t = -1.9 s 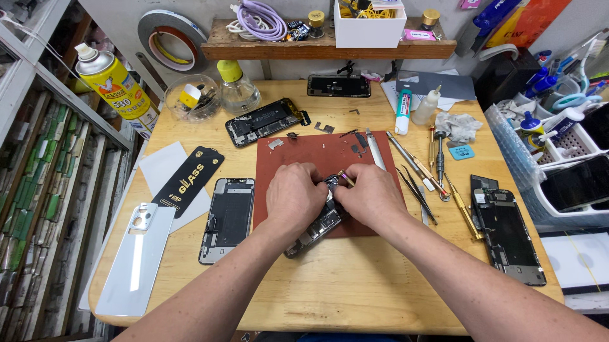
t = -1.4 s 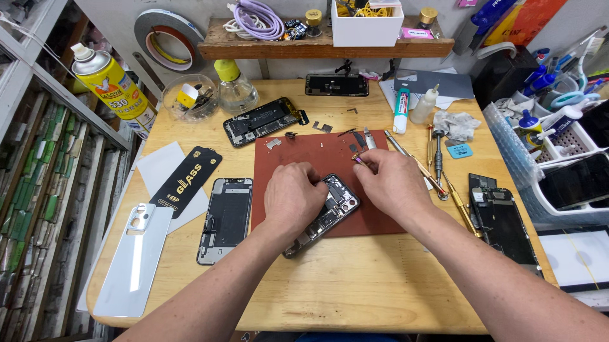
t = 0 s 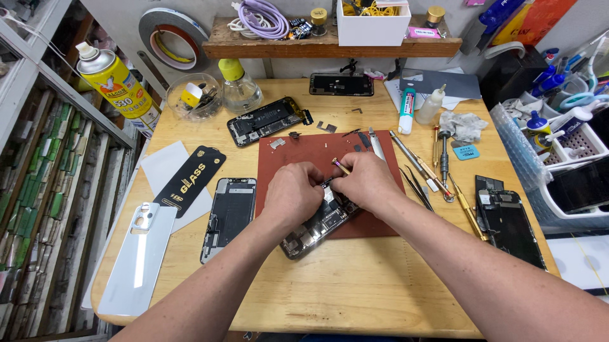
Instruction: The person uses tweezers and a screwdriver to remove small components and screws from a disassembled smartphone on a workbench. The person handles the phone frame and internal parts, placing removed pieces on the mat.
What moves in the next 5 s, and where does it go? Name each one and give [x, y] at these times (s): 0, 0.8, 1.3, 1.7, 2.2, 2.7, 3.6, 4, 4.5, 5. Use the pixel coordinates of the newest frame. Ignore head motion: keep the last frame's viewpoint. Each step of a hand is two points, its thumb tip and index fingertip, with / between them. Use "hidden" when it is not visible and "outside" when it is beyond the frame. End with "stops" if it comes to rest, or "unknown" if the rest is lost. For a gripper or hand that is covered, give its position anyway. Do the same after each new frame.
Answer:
left hand: [316, 188]/[320, 181] [327, 185]/[320, 184] stops

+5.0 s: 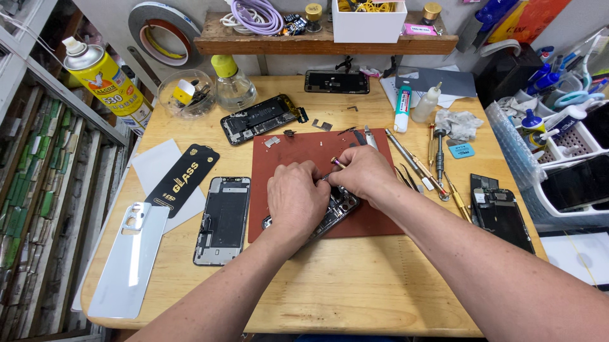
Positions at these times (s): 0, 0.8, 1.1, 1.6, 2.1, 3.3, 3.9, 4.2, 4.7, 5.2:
tiny metal phone component: hidden hidden hidden hidden hidden hidden [362, 145] [361, 146] [356, 156] [353, 157]
left hand: [322, 182]/[316, 182] [322, 185]/[313, 181] [322, 183]/[315, 179] [323, 182]/[315, 180] [319, 185]/[315, 177] [328, 177]/[330, 172] [346, 145]/[350, 136] [346, 148]/[349, 139] [348, 156]/[342, 143] [345, 158]/[339, 143]
right hand: [330, 181]/[336, 175] [336, 180]/[334, 174] [335, 179]/[334, 173] [334, 179]/[333, 176] [327, 183]/[337, 176] [368, 169]/[370, 165] [372, 143]/[361, 139] [372, 147]/[359, 142] [366, 158]/[353, 152] [364, 160]/[351, 153]

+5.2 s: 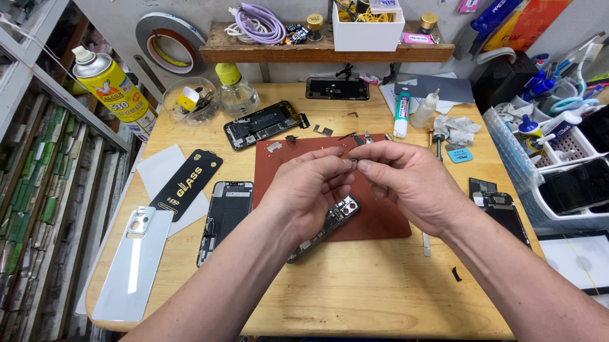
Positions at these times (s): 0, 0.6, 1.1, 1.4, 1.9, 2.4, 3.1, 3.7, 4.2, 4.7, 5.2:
opened smartphone frame with exposed logic board: [317, 222] [317, 222] [316, 215] [317, 214] [318, 216] [318, 209] [326, 201] [334, 192] [340, 200] [349, 190] [357, 188]
left hand: [347, 162]/[341, 149] [309, 194]/[299, 178] [339, 237]/[307, 199] [343, 234]/[314, 193] [343, 234]/[317, 192] [336, 226]/[314, 189] [337, 193]/[335, 183] [343, 172]/[340, 169] [334, 162]/[336, 160] [337, 146]/[343, 137] [346, 139]/[353, 130]
right hand: [365, 165]/[353, 158] [364, 176]/[363, 171] [341, 178]/[342, 166] [334, 184]/[337, 178] [333, 187]/[339, 181] [329, 181]/[336, 174] [351, 171]/[344, 155] [352, 166]/[348, 151] [349, 155]/[348, 139] [344, 138]/[346, 128] [349, 130]/[355, 135]

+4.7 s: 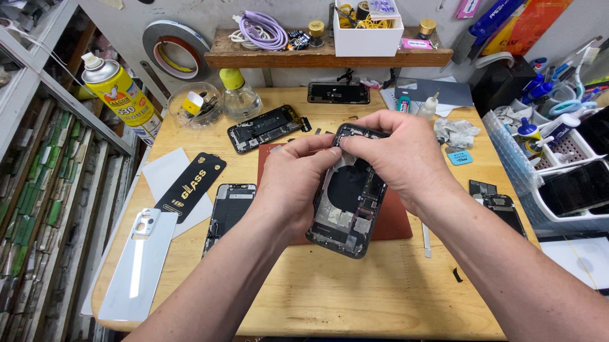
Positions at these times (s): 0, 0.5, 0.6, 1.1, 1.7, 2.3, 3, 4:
opened smartphone frame with exposed logic board: [349, 191] [355, 189] [358, 189] [357, 203] [349, 210] [346, 214] [347, 211] [354, 209]
right hand: [344, 141]/[346, 131] [349, 133]/[355, 137] [350, 133]/[354, 136] [356, 139]/[356, 147] [349, 145]/[351, 151] [355, 149]/[350, 142] [353, 150]/[353, 145] [355, 148]/[351, 133]

